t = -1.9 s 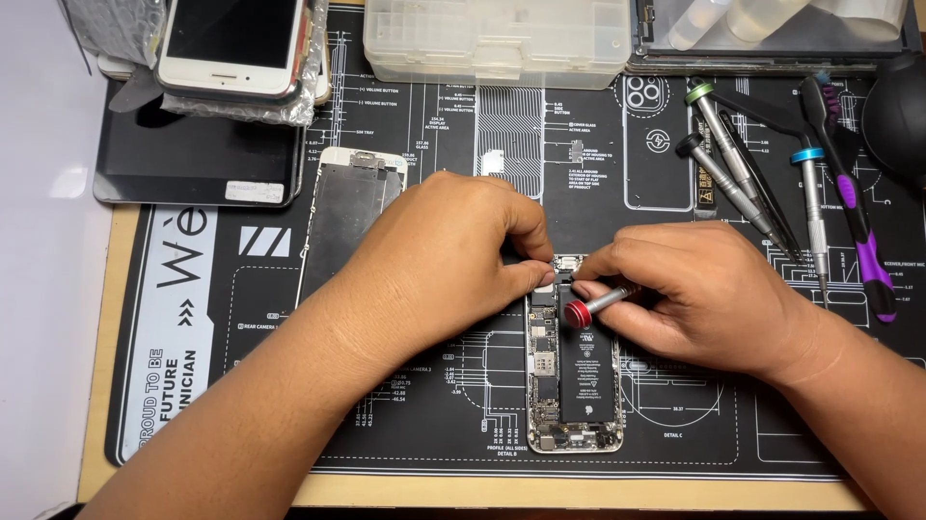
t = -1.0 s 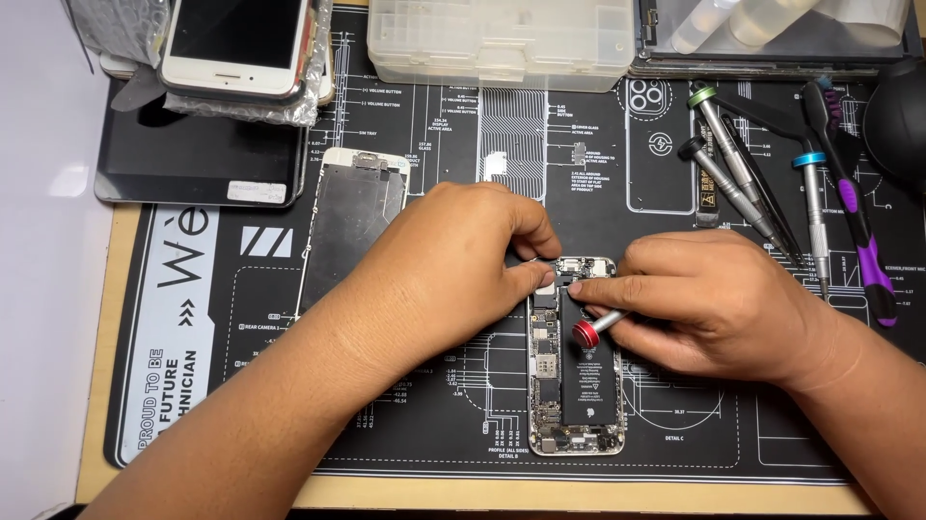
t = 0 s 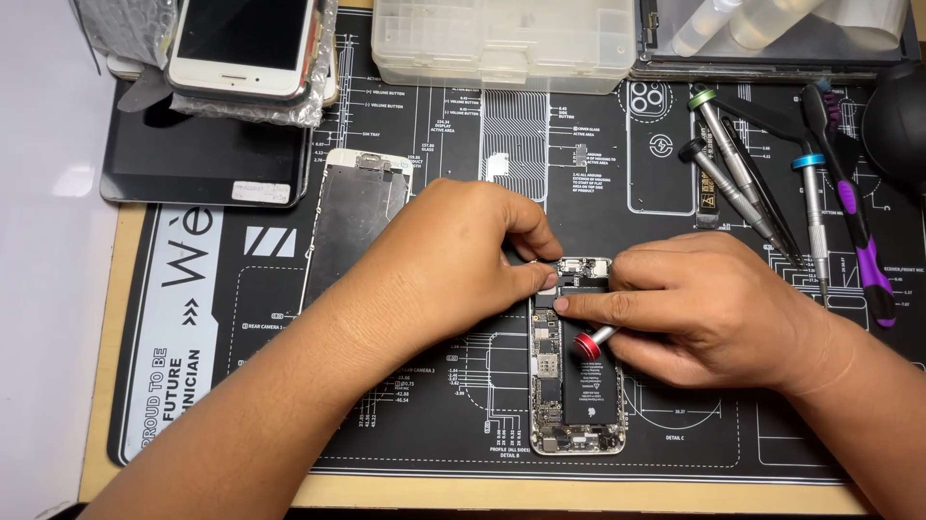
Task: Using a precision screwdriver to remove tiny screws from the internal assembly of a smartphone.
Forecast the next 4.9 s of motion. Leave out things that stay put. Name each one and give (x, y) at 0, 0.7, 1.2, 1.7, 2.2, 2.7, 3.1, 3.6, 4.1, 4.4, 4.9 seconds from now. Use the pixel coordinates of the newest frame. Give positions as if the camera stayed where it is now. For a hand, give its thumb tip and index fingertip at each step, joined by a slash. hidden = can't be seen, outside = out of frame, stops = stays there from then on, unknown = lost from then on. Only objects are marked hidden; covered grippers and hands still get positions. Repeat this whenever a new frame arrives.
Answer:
red-capped precision screwdriver: (605, 334) (611, 323) (613, 322) (775, 246) (793, 158) (775, 143) (778, 141) (784, 132) (793, 129) (780, 138) (761, 140)
right hand: (602, 324)/(560, 304) (602, 319)/(582, 295) (600, 316)/(584, 300) (720, 237)/(746, 208) (742, 156)/outside (754, 143)/(906, 64) (761, 141)/(904, 65) (771, 131)/(911, 60) (781, 128)/(912, 62) (771, 129)/(893, 56) (747, 133)/(856, 54)

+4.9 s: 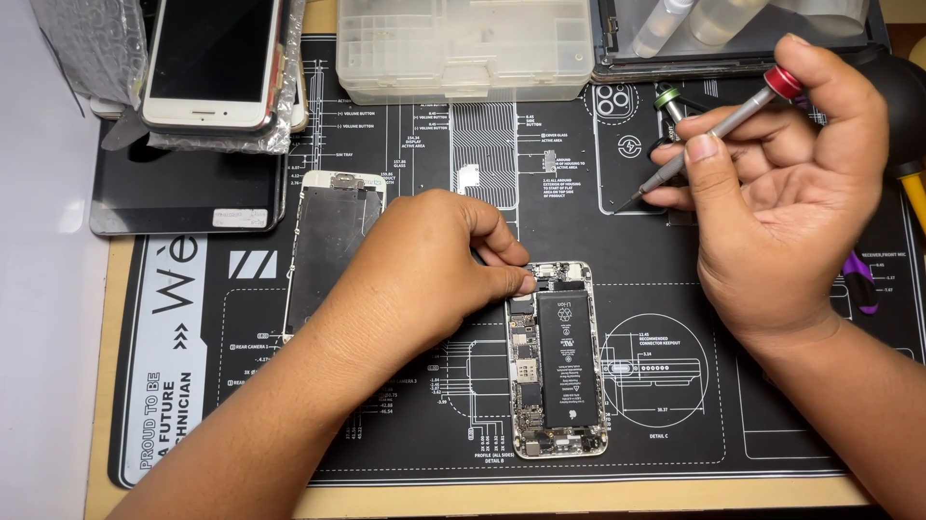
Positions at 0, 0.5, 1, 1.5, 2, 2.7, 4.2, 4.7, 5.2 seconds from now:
red-capped precision screwdriver: (712, 139) (705, 142) (708, 140) (709, 146) (676, 190) (633, 207) (602, 253) (596, 250) (594, 250)
right hand: (700, 132)/(792, 51) (692, 137)/(786, 53) (693, 133)/(788, 52) (692, 146)/(795, 61) (654, 197)/(747, 115) (612, 224)/(679, 138) (585, 276)/(636, 218) (567, 277)/(628, 216) (579, 264)/(623, 219)

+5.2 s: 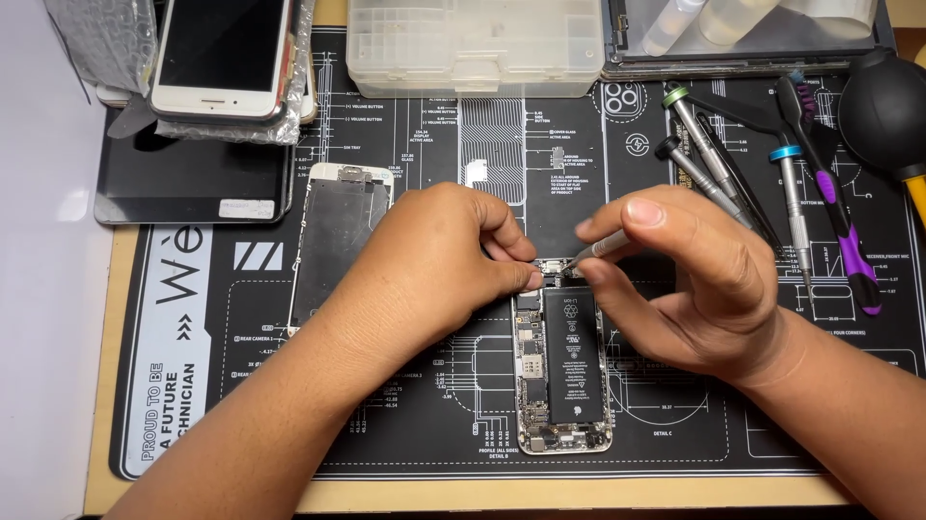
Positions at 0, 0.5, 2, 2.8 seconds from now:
red-capped precision screwdriver: (608, 244) (609, 240) (738, 170) (767, 152)
left hand: (539, 280)/(531, 271) (538, 280)/(530, 271) (489, 183)/(465, 196) (557, 80)/(547, 11)
right hand: (591, 259)/(639, 212) (588, 260)/(635, 204) (695, 185)/(868, 92) (718, 173)/(903, 73)

